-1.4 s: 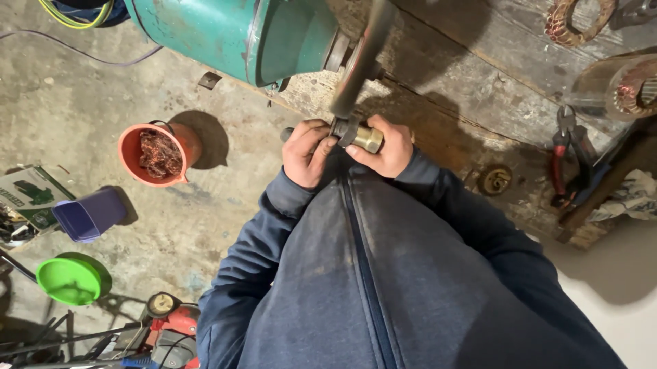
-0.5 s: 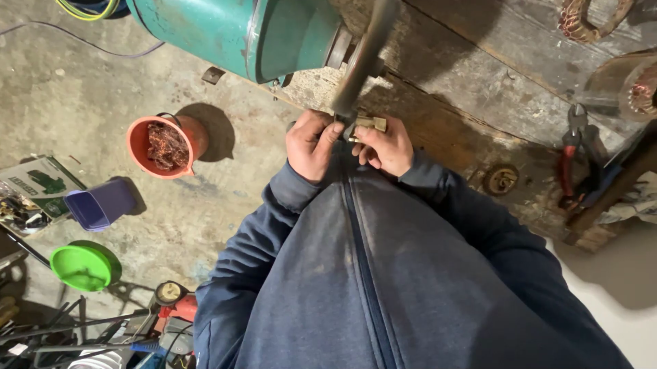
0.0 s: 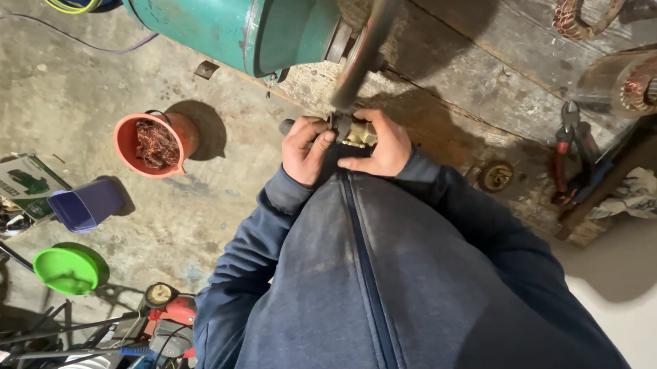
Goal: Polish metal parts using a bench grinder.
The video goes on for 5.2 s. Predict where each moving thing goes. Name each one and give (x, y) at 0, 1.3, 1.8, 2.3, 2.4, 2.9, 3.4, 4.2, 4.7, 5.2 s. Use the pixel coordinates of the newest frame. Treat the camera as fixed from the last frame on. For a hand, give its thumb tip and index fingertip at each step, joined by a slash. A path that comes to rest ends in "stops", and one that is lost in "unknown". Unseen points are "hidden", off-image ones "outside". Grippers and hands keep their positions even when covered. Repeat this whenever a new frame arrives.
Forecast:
brass valve body with steel nut: (353, 131) (356, 123) (355, 129) (354, 125) (355, 125) (353, 126) (354, 124) (354, 120) (352, 126) (355, 118)
right hand: (343, 159)/(361, 114) (349, 132)/(362, 116) (346, 141)/(358, 125) (345, 140)/(352, 105) (347, 138)/(350, 118) (348, 141)/(348, 119) (354, 127)/(353, 127) (359, 113)/(357, 117) (366, 113)/(355, 138) (348, 130)/(358, 111)

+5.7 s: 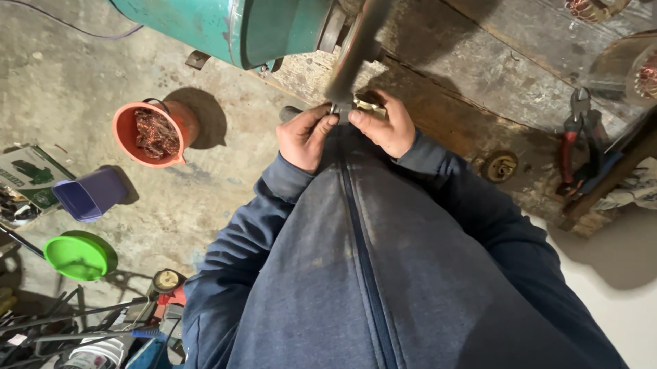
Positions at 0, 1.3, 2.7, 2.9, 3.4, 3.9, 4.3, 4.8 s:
brass valve body with steel nut: (356, 111) (357, 107) (322, 111) (328, 109) (344, 104) (326, 101) (343, 105) (332, 105)
left hand: (335, 119)/(330, 108) (333, 122)/(327, 111) (326, 126)/(314, 96) (333, 121)/(320, 94) (349, 108)/(337, 97) (329, 107)/(322, 89) (348, 111)/(338, 101) (336, 112)/(328, 93)
right hand: (353, 114)/(356, 109) (351, 119)/(359, 97) (321, 132)/(313, 107) (325, 127)/(321, 104) (339, 118)/(334, 100) (326, 119)/(320, 101) (339, 117)/(333, 103) (328, 121)/(325, 103)

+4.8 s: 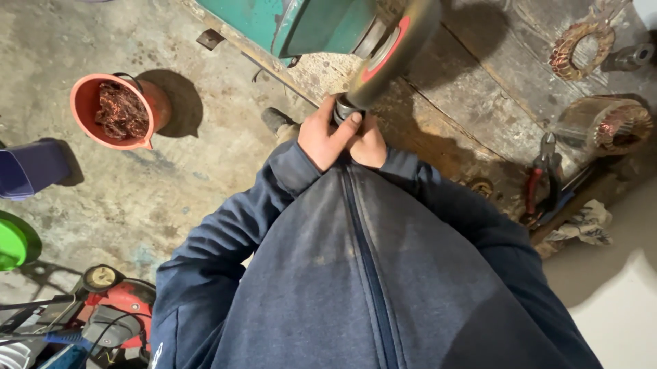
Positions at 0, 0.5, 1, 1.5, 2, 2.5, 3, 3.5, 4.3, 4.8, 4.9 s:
brass valve body with steel nut: (348, 111) (348, 110) (362, 143) (344, 182) (343, 191) (388, 224) (388, 196) (379, 204) (391, 205) (403, 216) (395, 214)
left hand: (357, 117)/(348, 98) (359, 117)/(349, 95) (366, 162)/(369, 119) (346, 202)/(353, 157) (343, 211)/(348, 166) (383, 237)/(396, 207) (389, 210)/(387, 176) (382, 225)/(371, 191) (372, 221)/(373, 198) (379, 233)/(380, 207) (380, 235)/(375, 200)
right hand: (338, 126)/(337, 108) (337, 126)/(338, 107) (344, 160)/(350, 136) (337, 191)/(347, 165) (338, 211)/(351, 172) (377, 220)/(389, 195) (387, 209)/(398, 173) (394, 218)/(394, 192) (402, 223)/(407, 189) (415, 233)/(433, 195) (413, 240)/(414, 196)

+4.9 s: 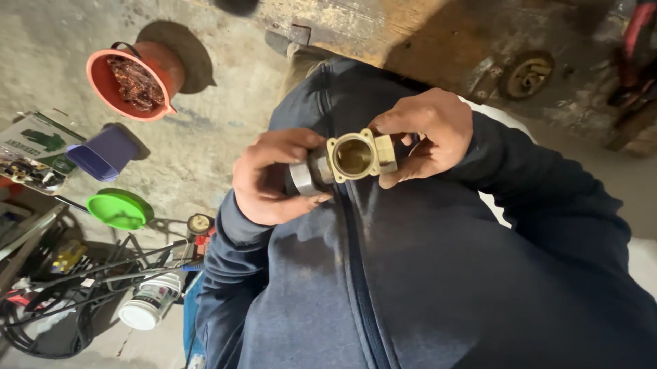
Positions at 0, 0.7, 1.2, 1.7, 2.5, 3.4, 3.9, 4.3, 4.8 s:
brass valve body with steel nut: (344, 162) (337, 161) (338, 138) (396, 44) (465, 88) hidden hidden hidden outside
small metal bolt: hidden hidden hidden hidden hidden hidden (575, 87) (578, 93) (410, 128)
left hand: (323, 197)/(295, 156) (304, 184)/(286, 159) (318, 165)/(294, 137) (188, 74)/(148, 49) (216, 27)/outside (535, 102)/(586, 49) (564, 76)/(592, 58) (564, 99)/(592, 76) (401, 137)/(400, 128)
right hand: (389, 184)/(373, 128) (371, 165)/(375, 139) (370, 146)/(376, 118) (431, 69)/(443, 10) (474, 115)/(500, 84) outside (576, 91)/(594, 77) (578, 97)/(592, 86) (415, 128)/(424, 109)

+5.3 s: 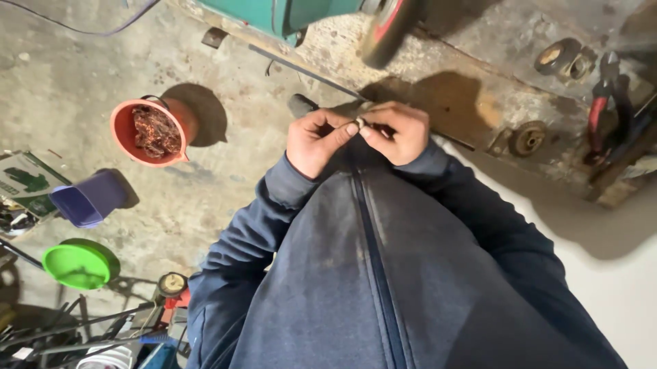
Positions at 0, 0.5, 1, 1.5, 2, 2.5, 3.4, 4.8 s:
small metal bolt: (360, 123) (364, 88) (367, 80) (368, 83) (372, 85) (370, 79) (390, 81) (413, 129)
left hand: (351, 129)/(349, 127) (361, 95)/(357, 90) (368, 84)/(361, 82) (367, 92)/(366, 81) (366, 100)/(366, 85) (365, 86)/(368, 79) (352, 104)/(366, 75) (288, 89)/(280, 76)
right hand: (364, 125)/(366, 117) (370, 88)/(364, 93) (378, 79)/(371, 93) (381, 80)/(369, 90) (376, 90)/(370, 92) (376, 78)/(374, 77) (394, 89)/(393, 91) (413, 133)/(419, 126)

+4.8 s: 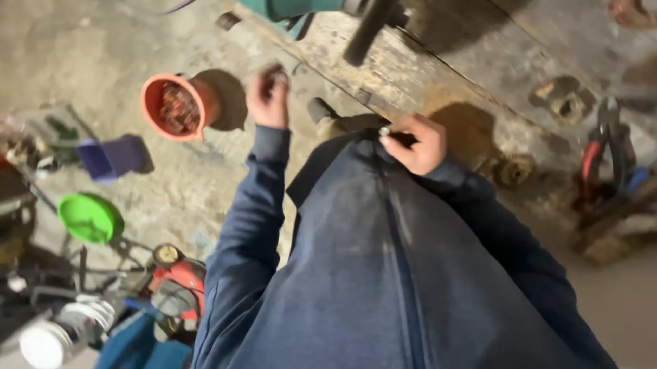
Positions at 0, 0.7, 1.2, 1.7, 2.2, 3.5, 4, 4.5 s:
small metal bolt: (385, 132) (446, 147) (467, 155) (506, 178) (515, 176) (387, 81) (381, 60) (377, 59)
left hand: (283, 78)/(278, 65) (281, 44)/(247, 17) (455, 155)/(461, 135) (507, 182)/(514, 169) (517, 184)/(516, 169) (380, 107)/(379, 91) (383, 105)/(375, 72) (384, 110)/(376, 74)
right hand: (385, 136)/(392, 130) (445, 153)/(451, 149) (470, 162)/(476, 154) (489, 177)/(510, 169) (500, 180)/(519, 169) (383, 82)/(382, 86) (377, 64)/(379, 64) (374, 64)/(376, 61)

